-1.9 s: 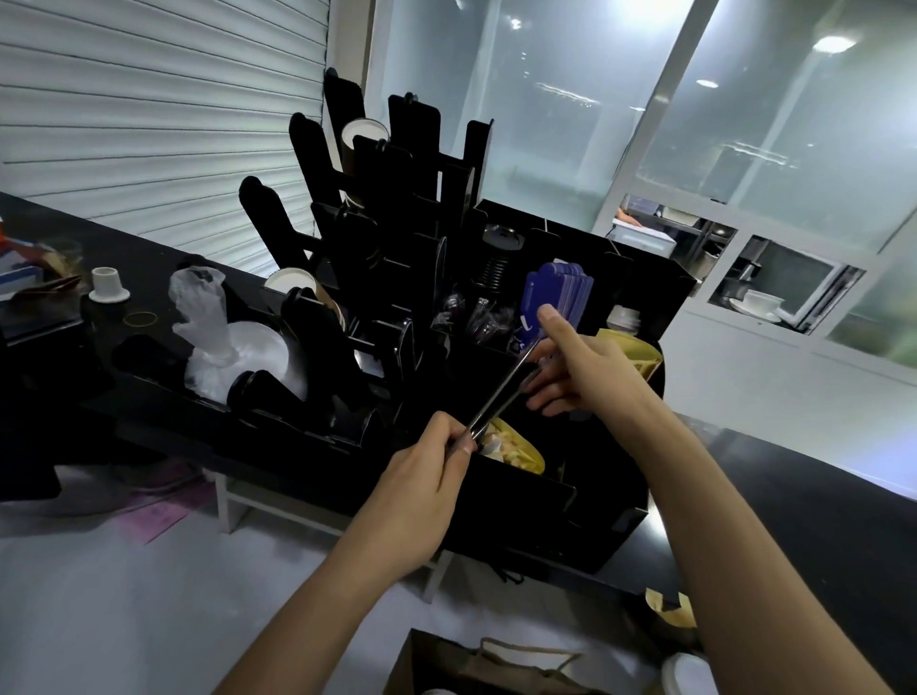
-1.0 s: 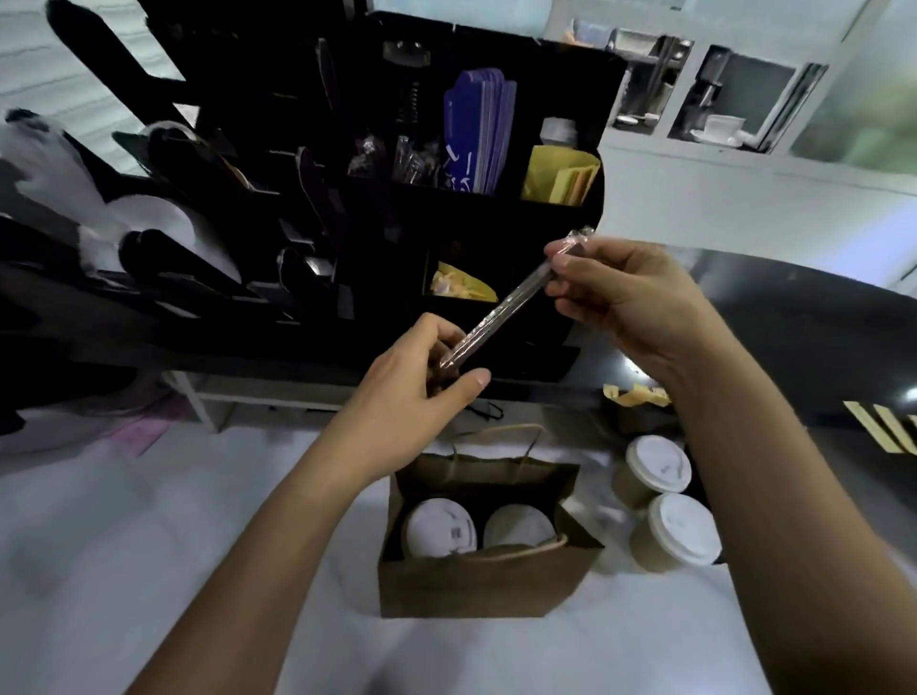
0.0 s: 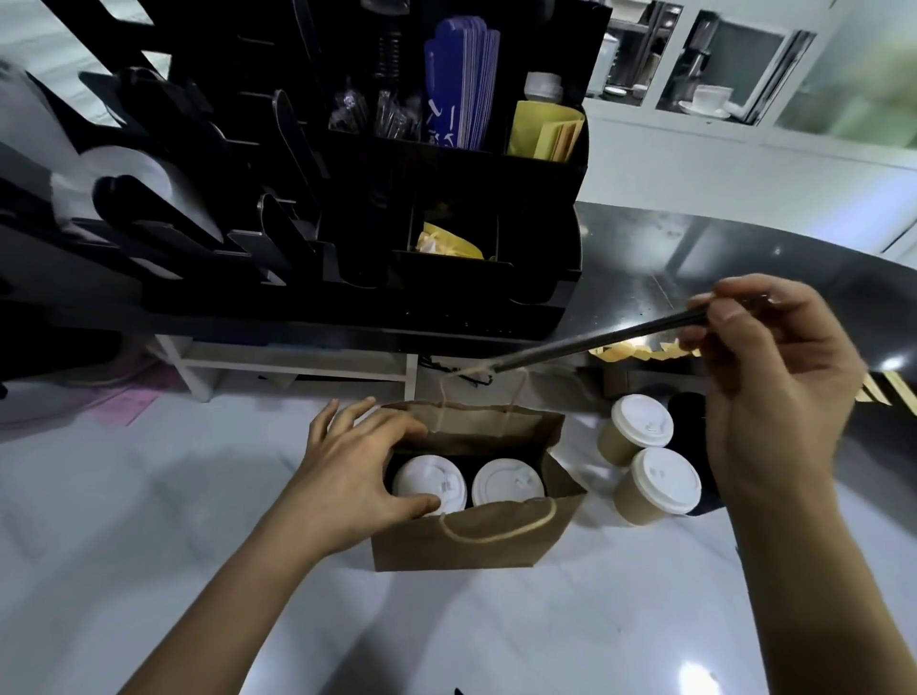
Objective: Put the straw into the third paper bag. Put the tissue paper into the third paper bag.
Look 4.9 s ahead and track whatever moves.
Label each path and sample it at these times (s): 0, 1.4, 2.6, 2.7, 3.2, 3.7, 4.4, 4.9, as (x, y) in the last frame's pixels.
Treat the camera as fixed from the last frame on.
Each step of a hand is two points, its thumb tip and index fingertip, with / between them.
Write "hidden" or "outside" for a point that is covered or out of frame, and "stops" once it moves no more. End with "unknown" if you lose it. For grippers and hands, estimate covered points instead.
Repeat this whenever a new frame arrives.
left hand: (442, 499)/(429, 426) (442, 496)/(422, 382) (710, 473)/(707, 440) (770, 505)/(765, 470) (914, 600)/(891, 567) (877, 618)/(875, 593) (849, 599)/(847, 573) (850, 595)/(848, 570)
right hand: (708, 311)/(719, 298) (482, 428)/(459, 412) (749, 461)/(736, 458) (795, 480)/(782, 475) outside (809, 621)/(827, 612) (838, 600)/(838, 622) (867, 581)/(850, 579)

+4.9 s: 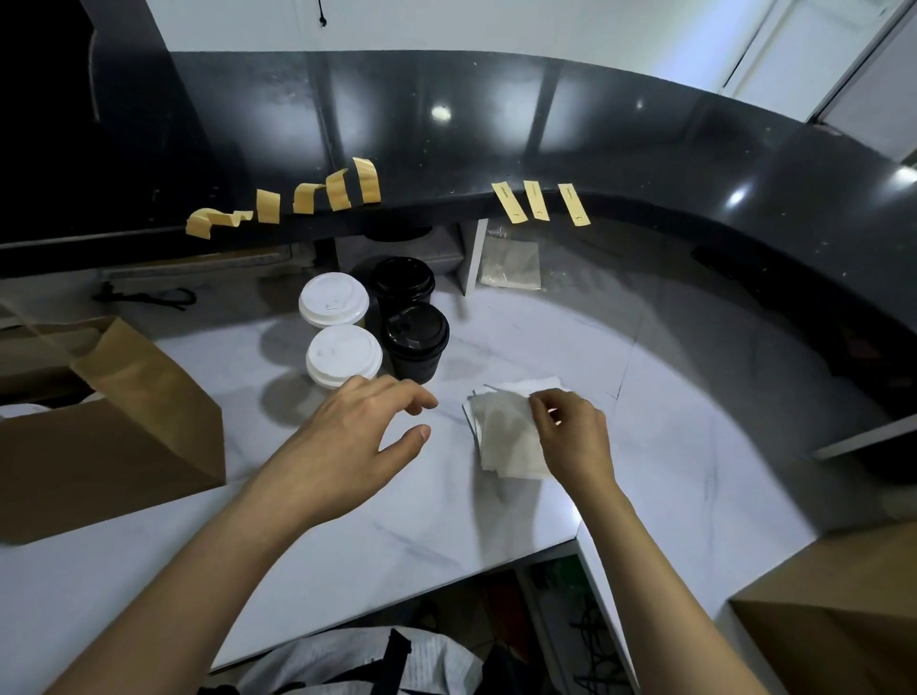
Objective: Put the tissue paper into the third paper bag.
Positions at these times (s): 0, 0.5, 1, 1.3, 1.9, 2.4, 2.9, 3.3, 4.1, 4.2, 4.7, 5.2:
white tissue sheet: (516, 427) (508, 422) (515, 417) (520, 410) (450, 455) (331, 410) (252, 339) (142, 299) outside outside outside outside
left hand: (427, 426)/(438, 401) (417, 432)/(431, 409) (410, 432)/(422, 410) (414, 436)/(427, 413) (401, 432)/(411, 390) (273, 402)/(273, 410) outside outside outside outside outside outside
right hand: (540, 401)/(527, 403) (517, 452)/(515, 448) (521, 446)/(518, 459) (523, 407)/(526, 416) (442, 394)/(445, 419) (349, 390)/(344, 380) (249, 293)/(258, 288) (145, 267)/(156, 264) outside outside outside outside

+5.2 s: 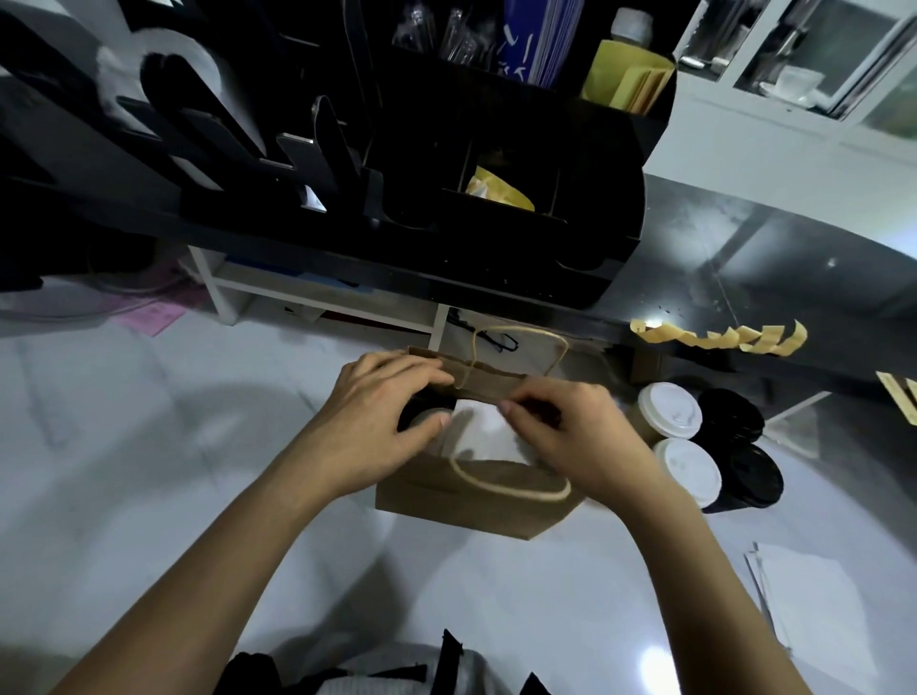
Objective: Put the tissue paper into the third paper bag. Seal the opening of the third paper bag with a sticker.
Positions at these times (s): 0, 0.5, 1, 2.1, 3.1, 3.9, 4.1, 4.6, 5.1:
brown paper bag with handles: (470, 466) (470, 466) (477, 463) (480, 464) (481, 464) (483, 463) (484, 464) (479, 467) (489, 468)
tan sticker with a smiley mark: (642, 330) (642, 330) (642, 330) (642, 330) (642, 330) (628, 339) (619, 356) (542, 455) (451, 423)
left hand: (446, 412)/(455, 370) (413, 397)/(405, 404) (419, 450)/(430, 386) (429, 418)/(432, 400) (430, 416)/(445, 411) (430, 414)/(447, 408) (431, 417)/(448, 410) (438, 421)/(450, 412) (448, 425)/(439, 408)
right hand: (504, 406)/(503, 410) (613, 405)/(591, 444) (568, 439)/(556, 443) (578, 447)/(589, 436) (654, 347)/(626, 356) (620, 357)/(610, 359) (621, 379)/(612, 366) (551, 470)/(569, 457) (456, 431)/(486, 453)

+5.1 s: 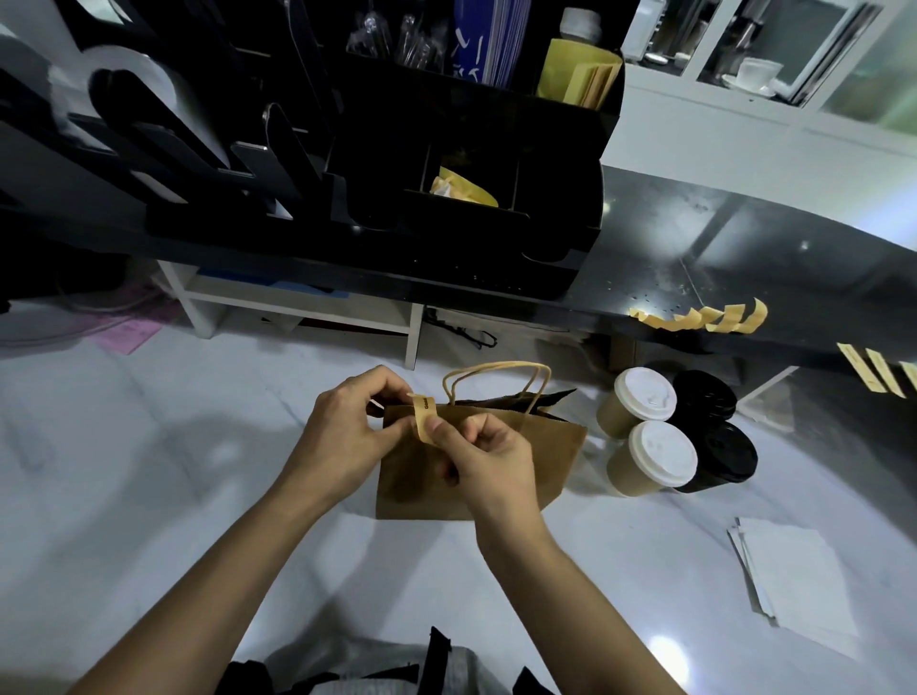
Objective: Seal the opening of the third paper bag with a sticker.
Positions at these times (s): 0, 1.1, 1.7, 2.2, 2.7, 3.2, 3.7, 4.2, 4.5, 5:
brown paper bag with handles: (470, 461) (466, 459) (468, 456) (455, 452) (433, 437) (430, 438) (452, 440) (444, 436) (443, 434) (450, 430)
tan sticker with a smiley mark: (424, 417) (426, 422) (419, 418) (414, 415) (384, 401) (379, 397) (394, 394) (411, 390) (425, 387) (425, 387)
left hand: (422, 419)/(412, 403) (414, 415)/(431, 401) (431, 410)/(431, 408) (411, 405)/(413, 402) (387, 382)/(391, 380) (372, 408)/(393, 378) (421, 387)/(412, 375) (477, 405)/(478, 379) (490, 406)/(483, 336) (501, 403)/(500, 339)
right hand: (429, 424)/(459, 443) (429, 409)/(458, 443) (431, 426)/(455, 456) (457, 420)/(478, 449) (521, 411)/(536, 397) (513, 411)/(517, 402) (515, 411)/(521, 401) (520, 411)/(527, 401) (521, 410)/(545, 402) (657, 337)/(615, 357)

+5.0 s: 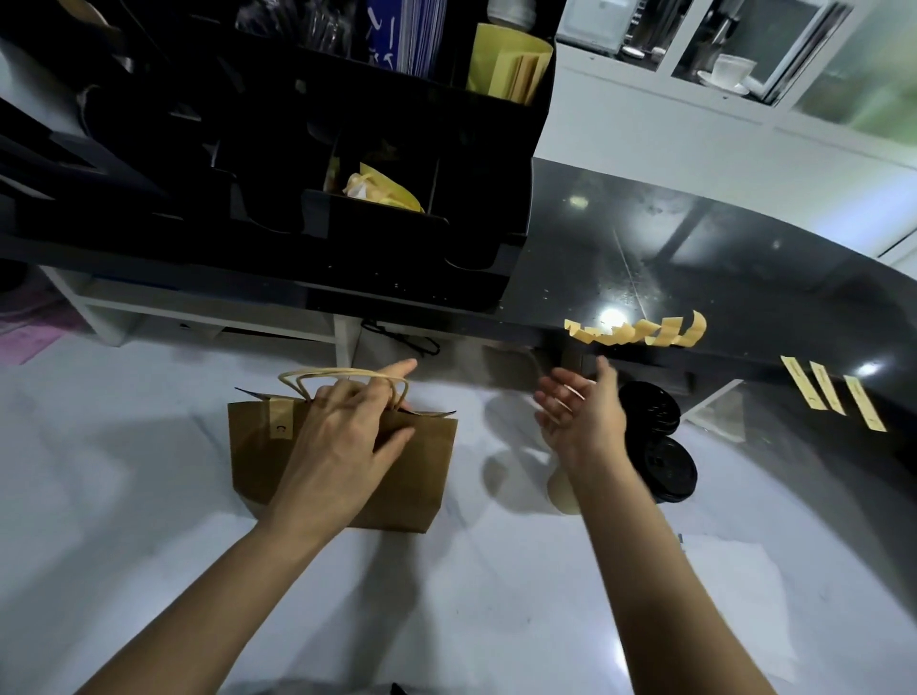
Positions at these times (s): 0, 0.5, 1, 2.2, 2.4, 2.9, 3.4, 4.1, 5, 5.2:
tan sticker with a smiley mark: (281, 418) (281, 418) (281, 418) (281, 418) (281, 418) (281, 418) (281, 418) (281, 418) (247, 448) (240, 455)
tan sticker with printed text: (577, 331) (572, 338) (518, 353) (421, 426) (422, 428) (423, 433) (427, 427) (428, 431) stops
left hand: (409, 429)/(408, 358) (401, 421)/(406, 367) (400, 415)/(402, 379) (397, 414)/(422, 396) (402, 407)/(425, 396) (402, 410)/(426, 401) (421, 420)/(428, 405) (423, 410)/(424, 413) (302, 434)/(313, 413) (245, 451)/(220, 429)
right hand: (590, 353)/(547, 372) (565, 334)/(555, 343) (513, 362)/(505, 368) (427, 407)/(456, 420) (424, 407)/(454, 423) (426, 418)/(451, 427) (428, 429)/(459, 430) (422, 449)/(430, 451) (415, 457)/(450, 429) (398, 477)/(448, 435)

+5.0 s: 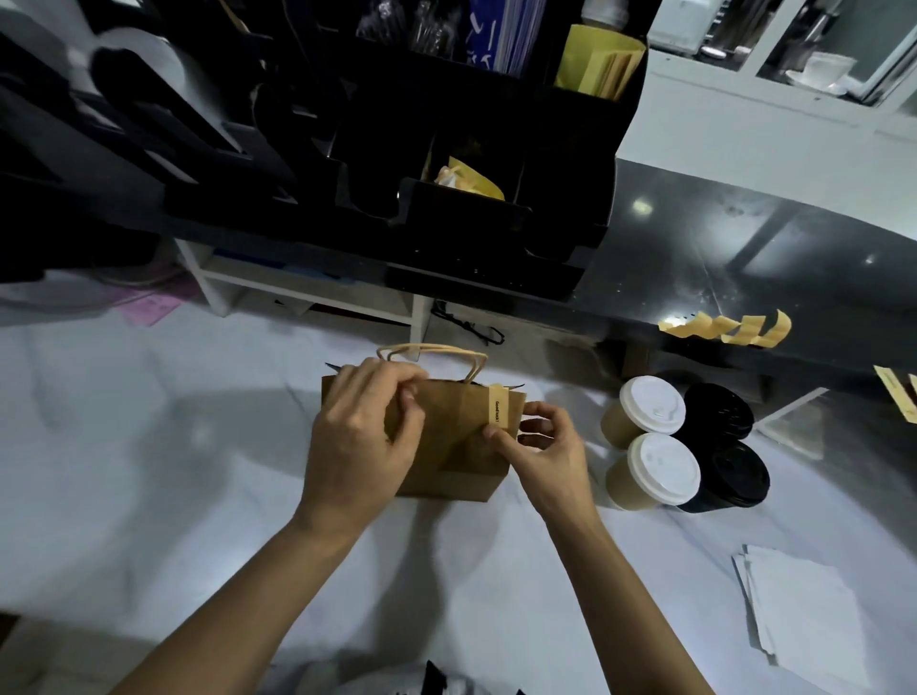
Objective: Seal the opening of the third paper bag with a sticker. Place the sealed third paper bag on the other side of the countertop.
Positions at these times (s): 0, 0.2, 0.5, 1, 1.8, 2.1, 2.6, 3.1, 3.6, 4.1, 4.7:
brown paper bag with handles: (427, 437) (422, 438) (416, 436) (423, 431) (617, 557) outside outside hidden hidden hidden hidden
tan sticker with a smiley mark: (364, 393) (363, 393) (367, 392) (377, 361) (596, 448) outside hidden hidden hidden hidden hidden
tan sticker with printed text: (497, 407) (498, 406) (499, 407) (505, 387) (775, 550) outside hidden hidden hidden hidden hidden
left hand: (398, 391)/(408, 374) (347, 403)/(329, 381) (344, 440)/(317, 403) (359, 446)/(341, 400) (518, 551)/(513, 479) outside outside unknown
right hand: (487, 430)/(519, 408) (472, 446)/(515, 415) (460, 458)/(499, 431) (468, 462)/(506, 431) (674, 649)/(755, 622) outside unknown

